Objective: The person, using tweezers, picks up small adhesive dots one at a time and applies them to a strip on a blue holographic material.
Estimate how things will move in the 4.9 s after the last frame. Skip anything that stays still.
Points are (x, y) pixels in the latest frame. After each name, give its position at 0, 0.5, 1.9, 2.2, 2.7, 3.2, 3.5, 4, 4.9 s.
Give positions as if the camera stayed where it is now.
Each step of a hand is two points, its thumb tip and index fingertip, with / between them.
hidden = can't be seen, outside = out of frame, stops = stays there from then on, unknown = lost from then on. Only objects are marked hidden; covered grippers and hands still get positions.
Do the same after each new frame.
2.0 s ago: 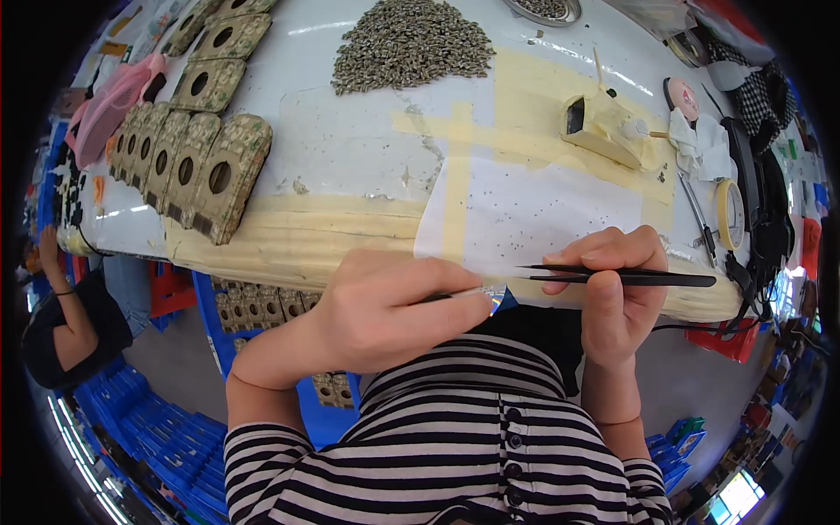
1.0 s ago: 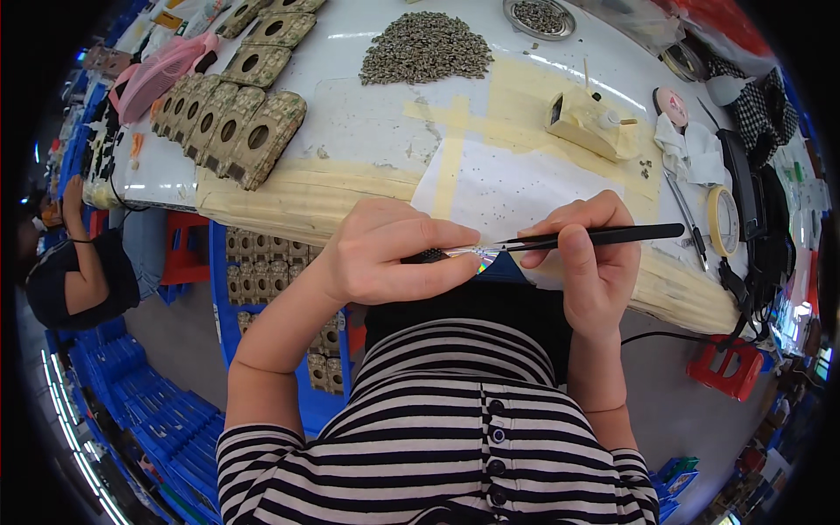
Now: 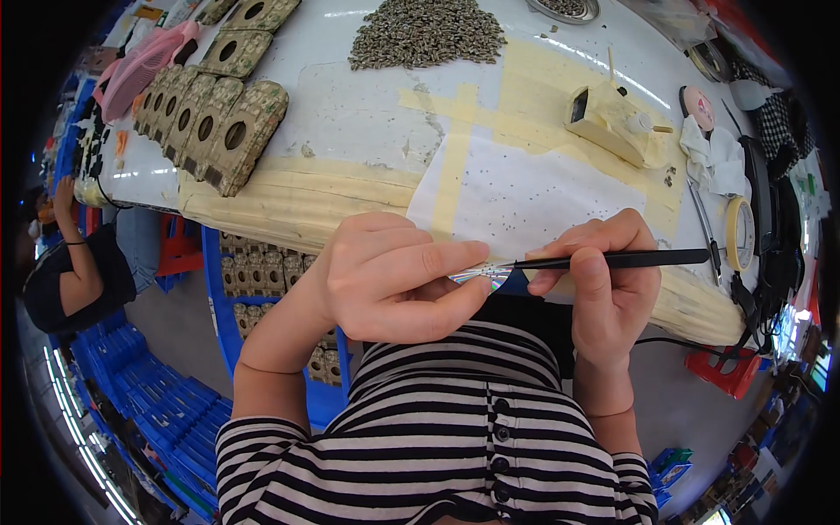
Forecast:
black tweezers: (608, 260) (617, 262) (618, 267) (621, 263) (583, 314) (580, 311) (578, 312) (625, 298) (612, 266)
blue holographic sheet: (496, 280) (496, 278) (454, 271) (452, 271) (444, 259) (443, 255) (442, 255) (441, 268) (495, 268)
left hand: (469, 281)/(483, 286) (466, 279)/(484, 286) (468, 247)/(480, 235) (467, 249)/(479, 236) (482, 214)/(489, 205) (485, 210)/(490, 204) (483, 210)/(488, 203) (477, 238)/(484, 225) (465, 275)/(482, 273)
right hand: (578, 253)/(579, 251) (587, 254)/(593, 247) (550, 240)/(578, 231) (555, 236)/(580, 229) (511, 304)/(556, 277) (508, 294)/(551, 269) (502, 291)/(547, 265) (551, 291)/(588, 270) (587, 253)/(583, 253)

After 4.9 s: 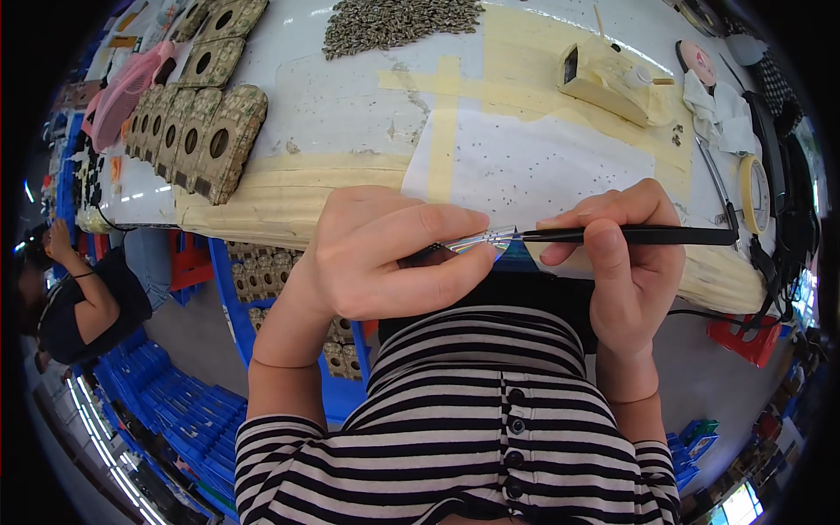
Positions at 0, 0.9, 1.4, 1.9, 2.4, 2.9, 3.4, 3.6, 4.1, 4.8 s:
black tweezers: (625, 235) (625, 235) (615, 255) (637, 272) (584, 288) (581, 283) (582, 283) (581, 284) (630, 246) (623, 233)
blue holographic sheet: (499, 247) (498, 249) (501, 251) (463, 244) (449, 235) (443, 233) (444, 233) (443, 233) (480, 253) (510, 262)
left hand: (468, 257)/(484, 253) (465, 259)/(483, 257) (466, 262)/(484, 255) (453, 205)/(466, 188) (473, 183)/(481, 169) (472, 182)/(478, 170) (473, 183)/(479, 171) (471, 186)/(477, 173) (461, 221)/(480, 211) (463, 262)/(486, 274)
right hand: (596, 223)/(592, 223) (589, 226)/(590, 224) (541, 229)/(572, 216) (565, 278)/(606, 238) (496, 276)/(540, 241) (488, 266)/(529, 230) (492, 267)/(530, 235) (487, 265)/(528, 229) (578, 239)/(599, 216) (582, 227)/(586, 222)

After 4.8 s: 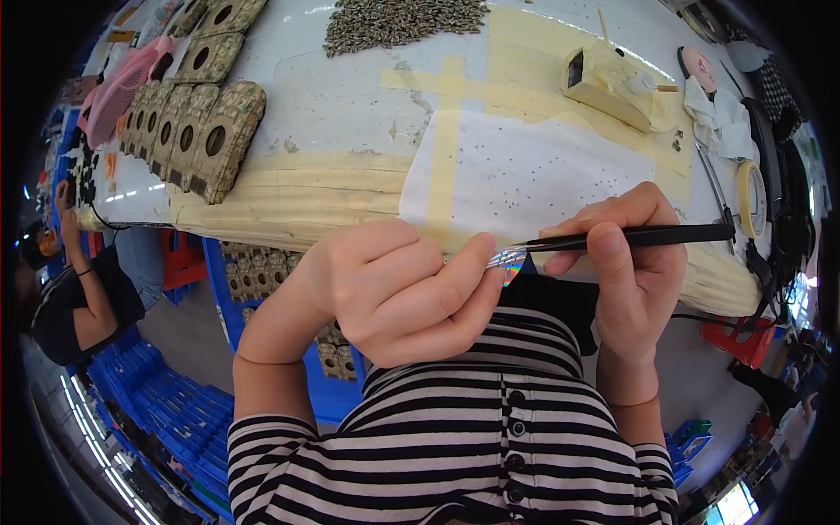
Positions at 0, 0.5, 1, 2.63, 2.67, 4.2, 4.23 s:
black tweezers: (626, 238) (623, 238) (643, 253) (592, 283) (592, 283) (625, 223) (625, 223)
blue holographic sheet: (512, 265) (512, 264) (516, 262) (456, 232) (455, 232) (514, 251) (514, 251)
right hand: (586, 232)/(589, 226) (596, 225)/(589, 228) (569, 222)/(601, 215) (505, 265)/(550, 234) (504, 264)/(548, 233) (594, 212)/(592, 210) (593, 212)/(592, 211)

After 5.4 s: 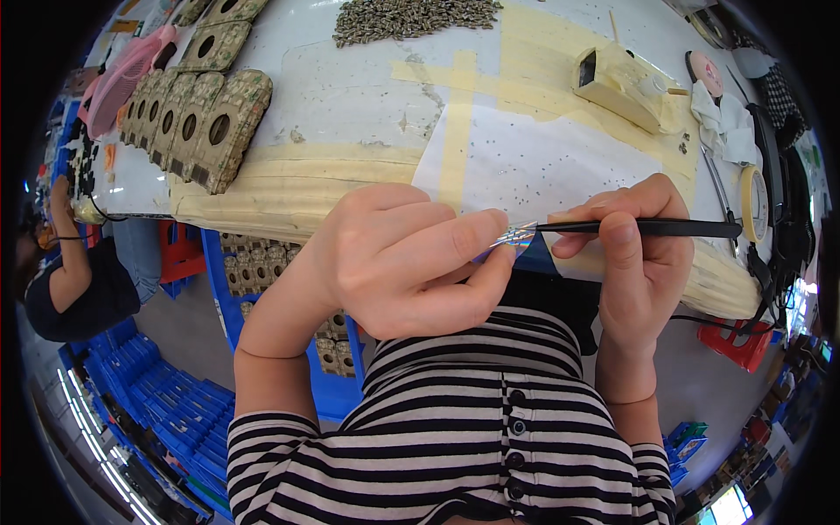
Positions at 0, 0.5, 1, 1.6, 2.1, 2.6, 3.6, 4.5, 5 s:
black tweezers: (635, 227) (621, 274) (638, 255) (653, 190) (655, 260) (609, 267) (644, 250) (642, 225) (643, 226)
blue holographic sheet: (524, 249) (520, 249) (502, 251) (513, 255) (480, 234) (469, 226) (504, 243) (524, 242) (525, 242)
left hand: (469, 249)/(500, 260) (473, 251)/(500, 260) (473, 217)/(507, 209) (474, 241)/(507, 236) (478, 185)/(486, 167) (490, 172)/(497, 159) (471, 212)/(501, 205) (479, 246)/(507, 236) (476, 247)/(503, 236)
right hand: (606, 215)/(604, 217) (550, 243)/(589, 226) (566, 236)/(600, 218) (596, 170)/(608, 183) (615, 264)/(628, 225) (537, 250)/(568, 216) (593, 240)/(605, 215) (608, 210)/(601, 205) (610, 214)/(601, 207)

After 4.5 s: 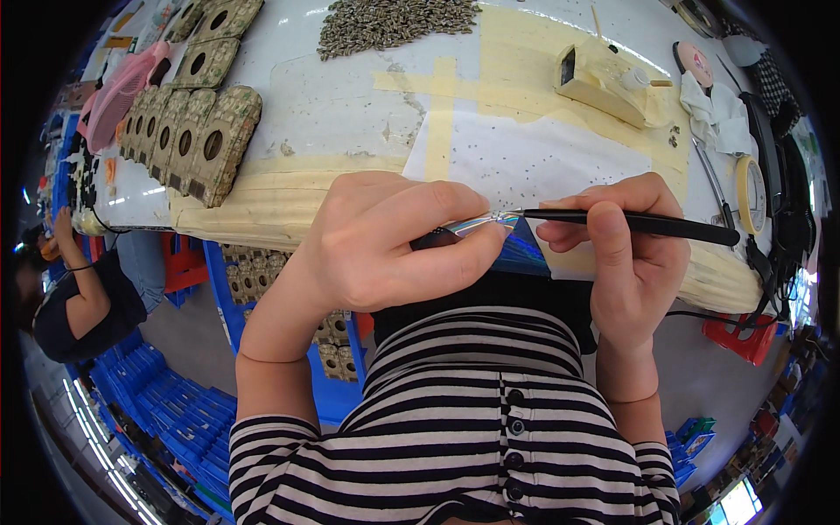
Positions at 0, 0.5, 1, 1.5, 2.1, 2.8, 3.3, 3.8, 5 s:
black tweezers: (627, 222) (629, 223) (636, 227) (608, 238) (615, 238) (624, 234) (642, 256) (639, 251) (587, 212)
blue holographic sheet: (509, 244) (510, 244) (509, 245) (512, 248) (494, 253) (493, 255) (474, 246) (469, 246) (437, 265)
left hand: (466, 249)/(492, 239) (463, 250)/(488, 239) (462, 252)/(489, 238) (463, 251)/(491, 237) (463, 219)/(489, 216) (473, 224)/(485, 226) (465, 206)/(479, 198) (464, 209)/(471, 202) (453, 226)/(440, 210)
right hand: (591, 209)/(585, 204) (593, 213)/(585, 206) (572, 210)/(583, 196) (534, 211)/(559, 195) (539, 211)/(566, 193) (557, 210)/(578, 194) (591, 241)/(613, 212) (586, 231)/(599, 208) (542, 179)/(554, 179)

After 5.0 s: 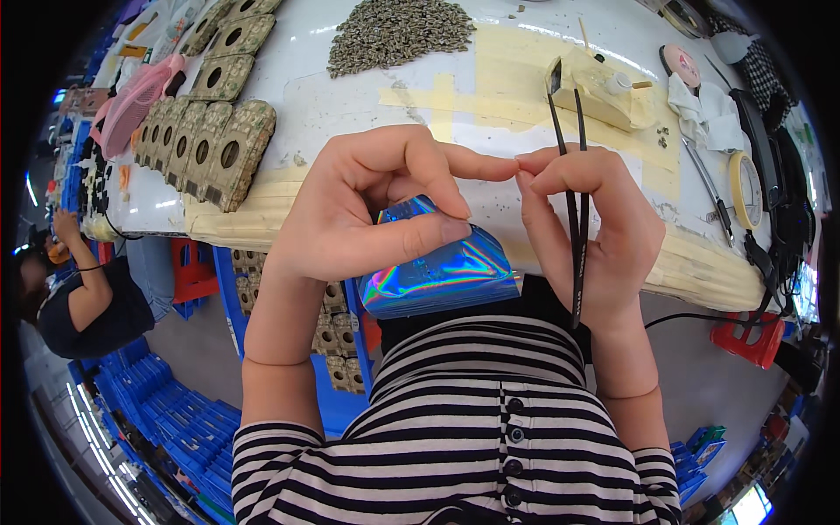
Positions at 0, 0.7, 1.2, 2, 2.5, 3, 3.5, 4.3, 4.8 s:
black tweezers: (577, 210) (576, 219) (578, 218) (584, 214) (607, 225) (600, 223) (604, 224) (580, 235) (574, 251)
blue holographic sheet: (437, 262) (437, 264) (437, 263) (433, 268) (435, 252) (436, 252) (408, 272) (410, 212) (410, 211)
left hand: (451, 226)/(439, 211) (458, 225)/(449, 212) (457, 225)/(450, 210) (457, 233)/(448, 221) (464, 211)/(471, 192) (476, 214)/(485, 198) (471, 243)/(477, 233) (460, 169)/(471, 163) (456, 158)/(458, 145)
right hand: (534, 182)/(544, 180) (536, 195)/(544, 191) (535, 194)/(545, 188) (539, 186)/(550, 177) (603, 249)/(572, 165) (571, 234)/(574, 161) (601, 248)/(592, 145) (549, 288)/(576, 147) (500, 231)/(503, 189)

